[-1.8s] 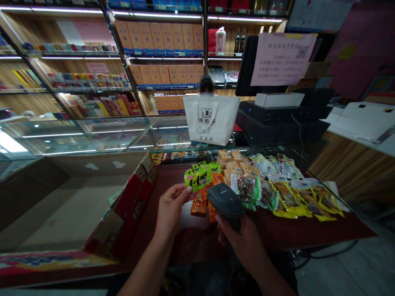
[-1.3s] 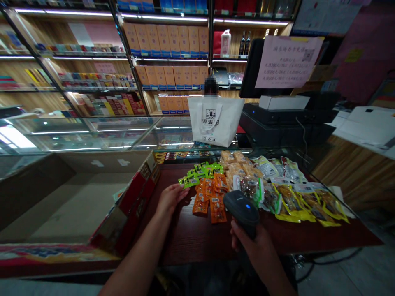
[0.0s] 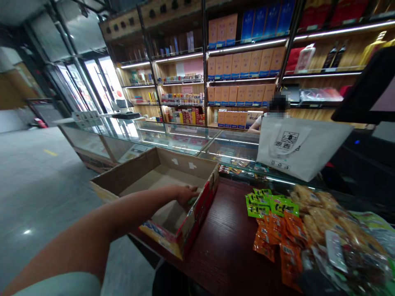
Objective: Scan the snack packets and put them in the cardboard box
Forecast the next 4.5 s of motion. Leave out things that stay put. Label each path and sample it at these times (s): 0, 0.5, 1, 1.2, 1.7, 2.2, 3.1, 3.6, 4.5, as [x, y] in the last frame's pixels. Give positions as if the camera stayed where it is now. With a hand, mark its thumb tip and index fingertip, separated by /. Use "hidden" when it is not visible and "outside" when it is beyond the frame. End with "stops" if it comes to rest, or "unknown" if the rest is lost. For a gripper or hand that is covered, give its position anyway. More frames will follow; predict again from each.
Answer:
dark gray barcode scanner: hidden hidden hidden outside [373, 294] outside outside [359, 293] [330, 281]
lime green snack packet: [193, 201] [179, 202] [173, 201] [200, 169] outside [310, 284] [305, 280] [281, 222] [279, 219]
left hand: [197, 202]/[202, 189] [193, 194]/[190, 192] [190, 188]/[185, 187] [197, 175]/[195, 176] outside outside/[308, 288] [297, 275]/[278, 269] [272, 222]/[264, 218] [269, 218]/[261, 215]

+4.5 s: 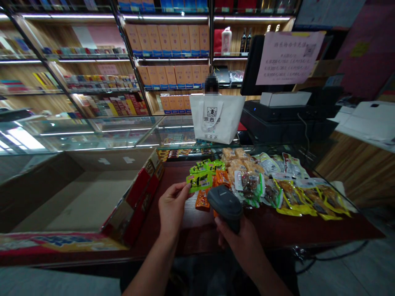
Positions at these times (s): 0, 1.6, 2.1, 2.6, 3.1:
dark gray barcode scanner: [225, 206] hidden hidden hidden [237, 220]
open red cardboard box: [77, 201] [60, 213] [51, 198] [75, 186] [75, 186]
lime green snack packet: [200, 182] [195, 179] [195, 179] [195, 179] [196, 175]
left hand: [191, 184]/[188, 184] [122, 231]/[126, 227] [118, 207]/[117, 207] [183, 178]/[183, 179] [191, 172]/[188, 176]

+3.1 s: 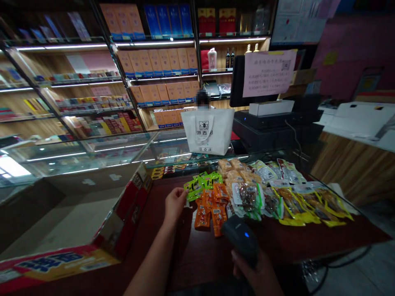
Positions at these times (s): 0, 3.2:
dark gray barcode scanner: [241, 239] [219, 246]
right hand: [232, 249]/[236, 262] [211, 258]/[213, 264]

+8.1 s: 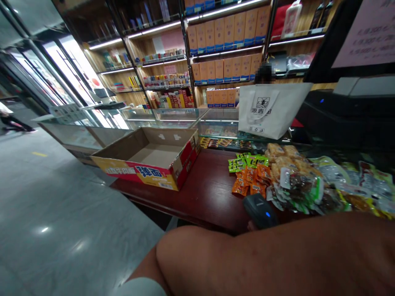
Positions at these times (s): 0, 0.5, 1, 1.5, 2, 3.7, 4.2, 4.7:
lime green snack packet: [236, 165] [236, 165] [236, 165] [235, 163] [227, 165] [205, 141] hidden hidden

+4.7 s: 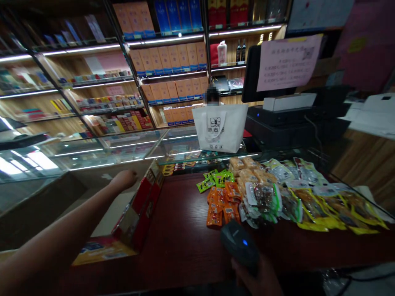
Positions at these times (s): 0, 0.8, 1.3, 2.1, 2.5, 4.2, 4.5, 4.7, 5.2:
dark gray barcode scanner: [240, 246] [268, 240] [272, 233] [252, 225] [253, 224] [249, 236] [259, 239] [258, 238] [257, 236]
lime green snack packet: [206, 185] [216, 176] [213, 177] [213, 188] [214, 188] hidden hidden hidden hidden
left hand: [146, 173]/[138, 174] [220, 182]/[214, 183] [213, 178]/[207, 180] [206, 197]/[200, 196] [207, 197]/[201, 196] [159, 169]/[160, 166] [203, 188]/[200, 186] [207, 189]/[199, 184] [199, 187]/[193, 189]
right hand: [233, 257]/[238, 268] [257, 250]/[254, 264] [260, 244]/[258, 255] [241, 241]/[246, 252] [242, 240]/[246, 254] [238, 247]/[242, 259] [247, 251]/[250, 262] unknown

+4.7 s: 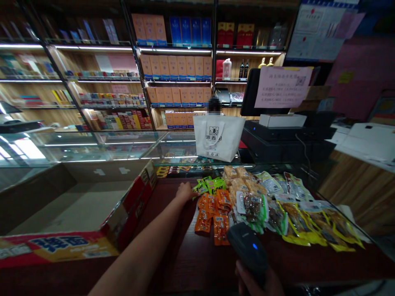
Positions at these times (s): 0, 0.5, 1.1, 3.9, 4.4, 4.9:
dark gray barcode scanner: [243, 247] [242, 245] [220, 229] hidden hidden hidden
lime green snack packet: [201, 188] [192, 194] [186, 197] hidden hidden hidden
lime green snack packet: [205, 181] [205, 181] [205, 181] [205, 181] [206, 182] [198, 184]
left hand: [199, 195]/[192, 189] [191, 193]/[185, 194] [181, 200]/[179, 196] [197, 184]/[195, 185] [213, 189]/[206, 191] [194, 183]/[191, 187]

